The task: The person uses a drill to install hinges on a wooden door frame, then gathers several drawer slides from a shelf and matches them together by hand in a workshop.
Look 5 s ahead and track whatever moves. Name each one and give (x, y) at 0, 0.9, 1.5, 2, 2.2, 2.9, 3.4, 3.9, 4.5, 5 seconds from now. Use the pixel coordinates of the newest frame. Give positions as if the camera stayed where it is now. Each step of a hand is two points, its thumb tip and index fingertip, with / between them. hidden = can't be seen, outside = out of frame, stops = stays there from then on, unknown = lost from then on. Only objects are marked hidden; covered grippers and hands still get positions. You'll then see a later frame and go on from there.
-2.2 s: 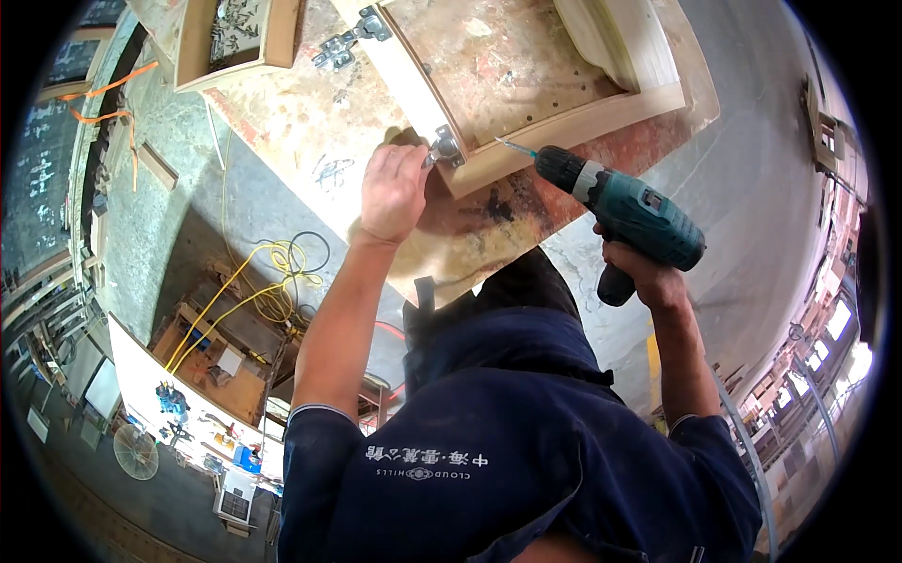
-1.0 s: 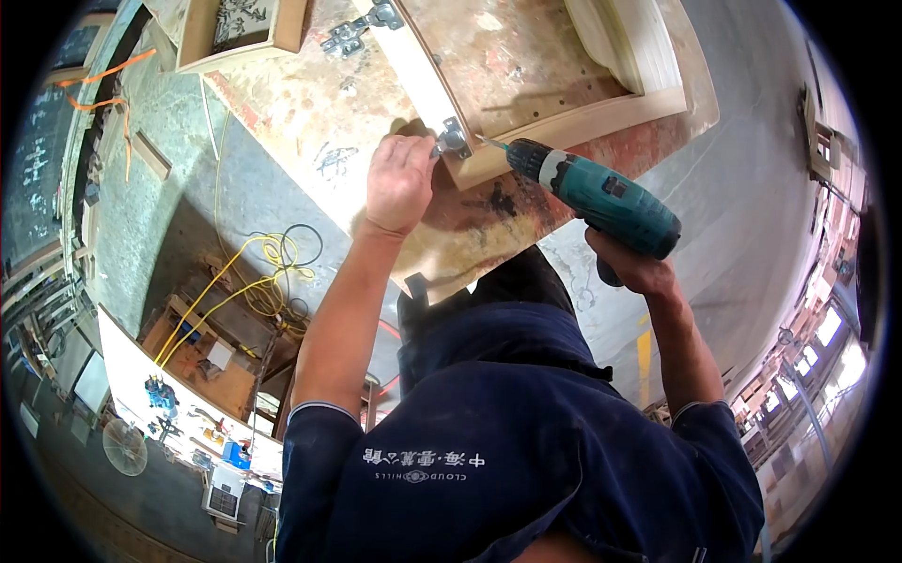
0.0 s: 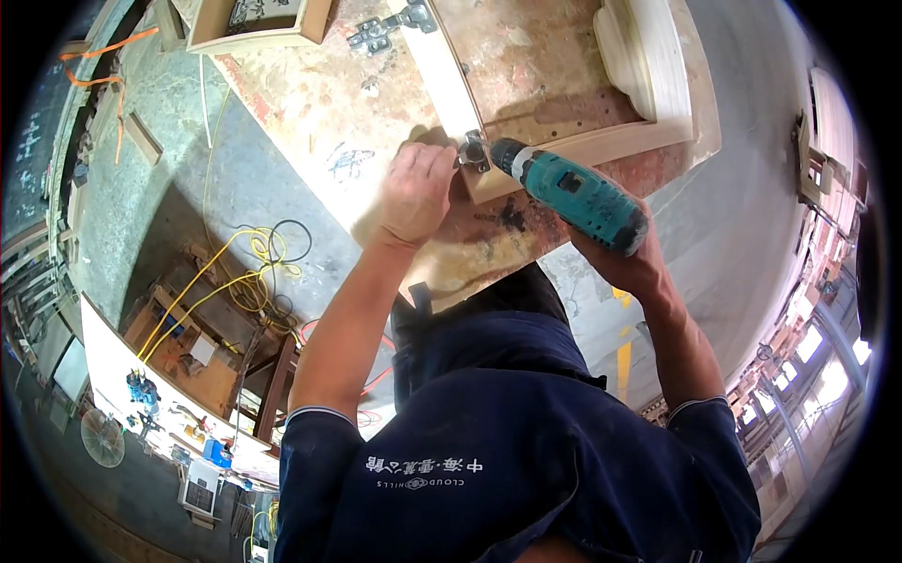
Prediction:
teal cordless drill: (575, 194) (544, 170) (537, 174) (522, 170) (572, 151) (617, 212) (638, 195) (656, 205) (652, 227) (601, 275)
small screw: hidden hidden hidden hidden hidden hidden hidden (383, 78) (455, 158) (497, 202)
left hand: (447, 169)/(454, 148) (453, 172)/(457, 151) (455, 173)/(458, 150) (453, 170)/(453, 151) (400, 119)/(393, 100) outside (403, 60)/(413, 64) (357, 80)/(376, 62) (431, 152)/(450, 143) (489, 194)/(500, 192)
right hand: (570, 223)/(569, 180) (558, 200)/(541, 140) (552, 207)/(535, 140) (562, 199)/(494, 116) (602, 180)/(560, 104) (622, 245)/(616, 184) (616, 241)/(613, 200) (627, 231)/(599, 195) (621, 268)/(616, 240) (601, 293)/(589, 241)

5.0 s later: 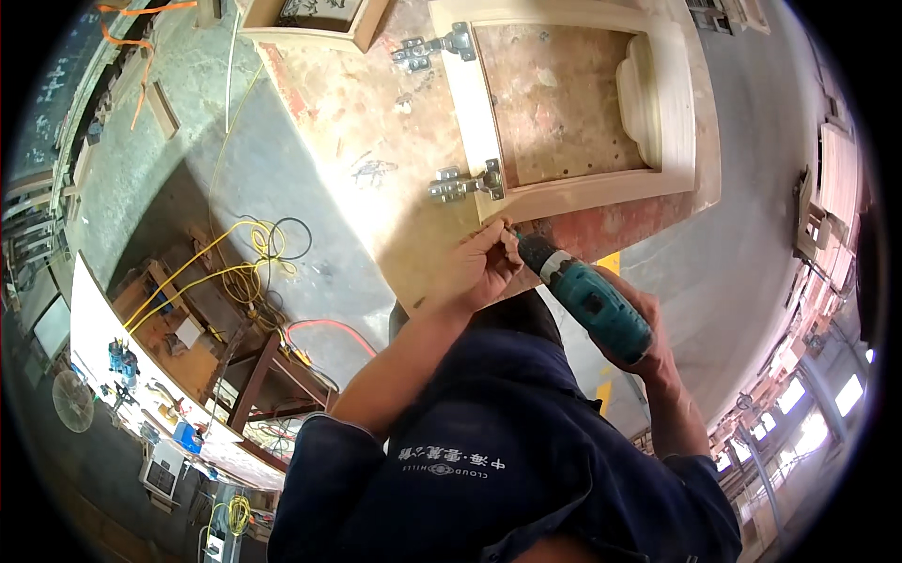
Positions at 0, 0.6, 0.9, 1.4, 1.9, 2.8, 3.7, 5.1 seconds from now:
teal cordless drill: (595, 305) (576, 275) (575, 271) (558, 261) (553, 257) (544, 250) (569, 147) (542, 160)
small screw: (507, 228) (502, 204) (502, 202) (498, 199) hidden hidden hidden hidden
left hand: (499, 220)/(510, 220) (497, 201)/(508, 197) (498, 201)/(510, 197) (500, 202)/(512, 197) (503, 202)/(515, 198) (509, 199)/(518, 198) (354, 251)/(359, 248) (269, 323)/(274, 324)
right hand: (593, 322)/(587, 274) (572, 289)/(572, 239) (573, 285)/(572, 234) (561, 283)/(556, 230) (559, 275)/(550, 222) (557, 263)/(544, 211) (603, 181)/(581, 110) (491, 237)/(506, 203)

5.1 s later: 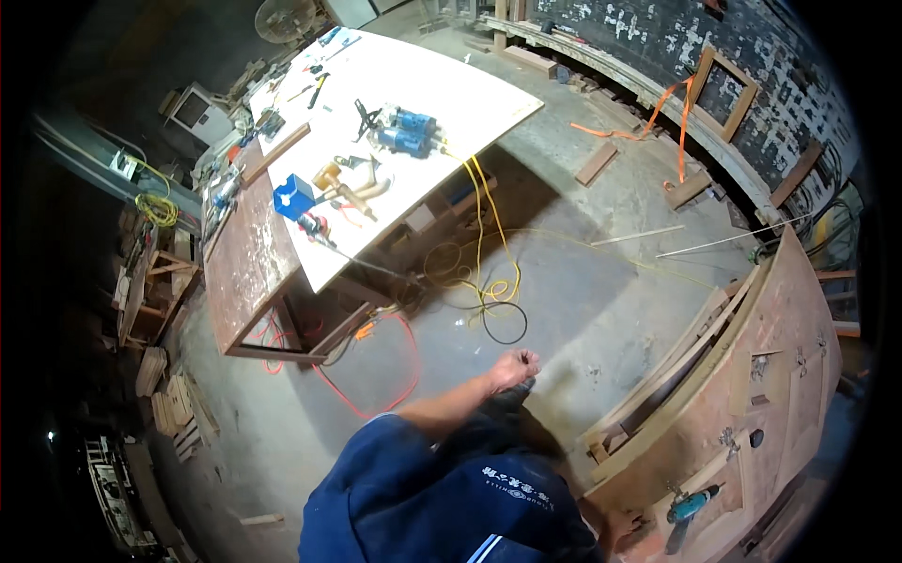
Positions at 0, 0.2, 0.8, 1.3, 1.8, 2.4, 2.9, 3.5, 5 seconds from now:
black tape measure: (757, 438) (757, 438) (757, 438) (758, 431) (709, 425) (634, 409) (649, 395) (662, 393) (635, 504)
plywood-topped rolling work table: (747, 422) (747, 422) (747, 422) (747, 422) (749, 437) (754, 420) (766, 424) (756, 442) (716, 536)
left hand: (534, 368)/(532, 372) (513, 381)/(516, 371) (544, 379)/(548, 375) (726, 312)/(717, 298) (751, 289)/(736, 292) (744, 296)/(731, 296) (793, 286)/(804, 272) (805, 344)/(812, 334) (749, 428)/(742, 417)
right hand: (626, 507)/(647, 504) (615, 495)/(633, 493) (632, 486)/(646, 482) (752, 433)/(763, 435) (753, 425)/(760, 433) (635, 419)/(634, 413) (645, 419)/(645, 402) (656, 420)/(657, 406) (629, 523)/(630, 513)

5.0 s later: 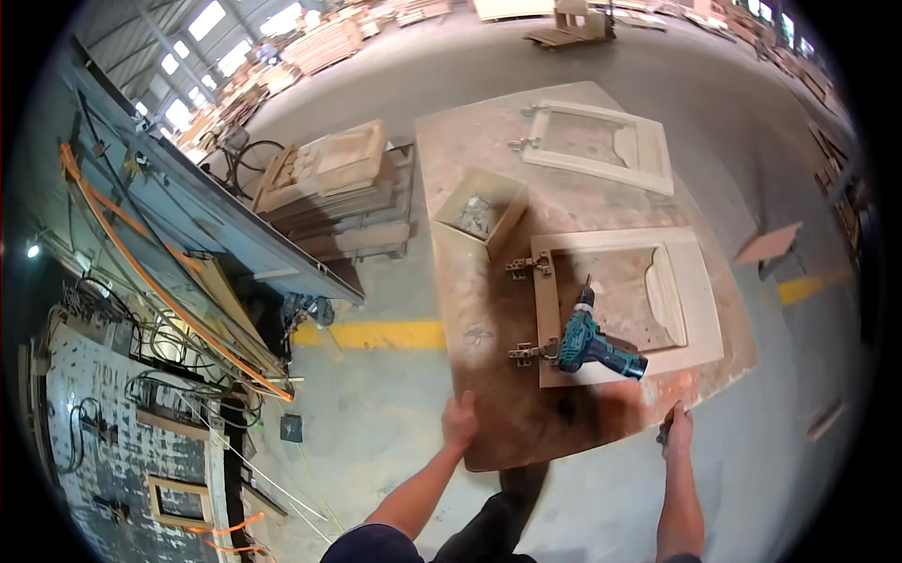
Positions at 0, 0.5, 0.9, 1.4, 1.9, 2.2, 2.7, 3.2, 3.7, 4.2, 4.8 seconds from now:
black tape measure: (665, 431) (633, 333) (622, 221) (589, 146) (550, 86) (531, 66) (512, 41) (499, 30) (496, 22) (493, 24) (518, 22)
plywood-topped rolling work table: (571, 260) (544, 176) (511, 107) (486, 69) (484, 37) (478, 26) (470, 13) (467, 8) (461, 4) (467, 4) (481, 2)
left hand: (468, 398)/(464, 413) (447, 291)/(444, 290) (435, 203)/(412, 211) (432, 127)/(412, 130) (431, 80)/(417, 81) (427, 64)/(415, 66) (427, 44)/(416, 45) (428, 35)/(418, 37) (432, 26)/(423, 27) (431, 26)/(428, 26) (493, 32)/(493, 35)
right hand: (679, 403)/(672, 417) (639, 301)/(638, 312) (625, 195)/(624, 210) (589, 126)/(587, 137) (551, 75)/(551, 84) (532, 58)/(533, 66) (513, 34)/(514, 41) (499, 24)/(500, 31) (495, 16)/(498, 23) (492, 20)/(492, 24) (519, 20)/(521, 24)

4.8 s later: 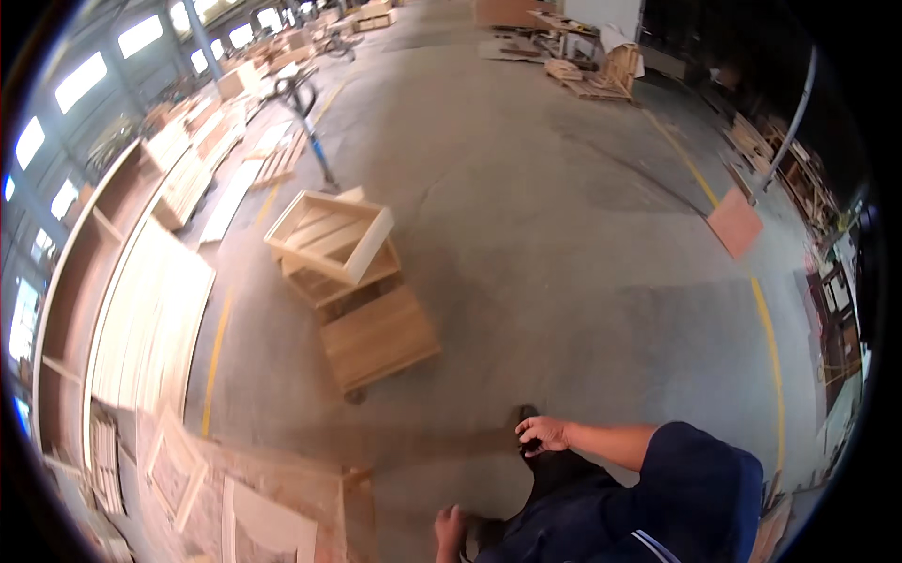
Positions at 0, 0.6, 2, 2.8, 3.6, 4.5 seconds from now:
black tape measure: (530, 441) (550, 261) (545, 70) (539, 49) (533, 30) (530, 27)
left hand: (459, 508)/(451, 507) (540, 256)/(536, 257) (513, 54)/(517, 56) (517, 42)/(518, 45) (518, 27)/(519, 28) (523, 27)/(524, 27)
right hand: (519, 438)/(513, 435) (542, 254)/(540, 260) (545, 81)/(546, 86) (537, 53)/(537, 56) (533, 33)/(533, 35) (529, 29)/(530, 31)

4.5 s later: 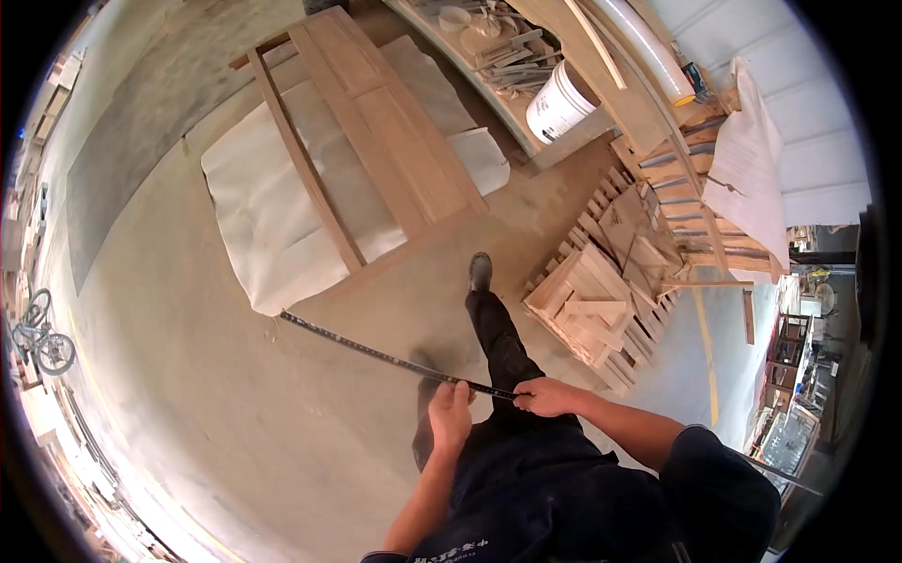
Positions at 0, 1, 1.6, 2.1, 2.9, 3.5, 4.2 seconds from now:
black tape measure: (523, 398) (488, 152) (474, 103) (475, 89) hidden hidden (486, 139)
metal drawer slides: hidden hidden hidden hidden (479, 82) (465, 133) (440, 119)
left hand: (463, 384)/(469, 388) (413, 214)/(403, 214) (413, 159)/(385, 150) (414, 160)/(386, 151) (444, 105)/(439, 115) (475, 127)/(476, 129) (442, 114)/(444, 120)
right hand: (517, 402)/(517, 400) (485, 140)/(483, 144) (475, 96)/(473, 97) (475, 75)/(474, 81) (485, 110)/(484, 115) (478, 138)/(476, 130) (475, 130)/(481, 139)

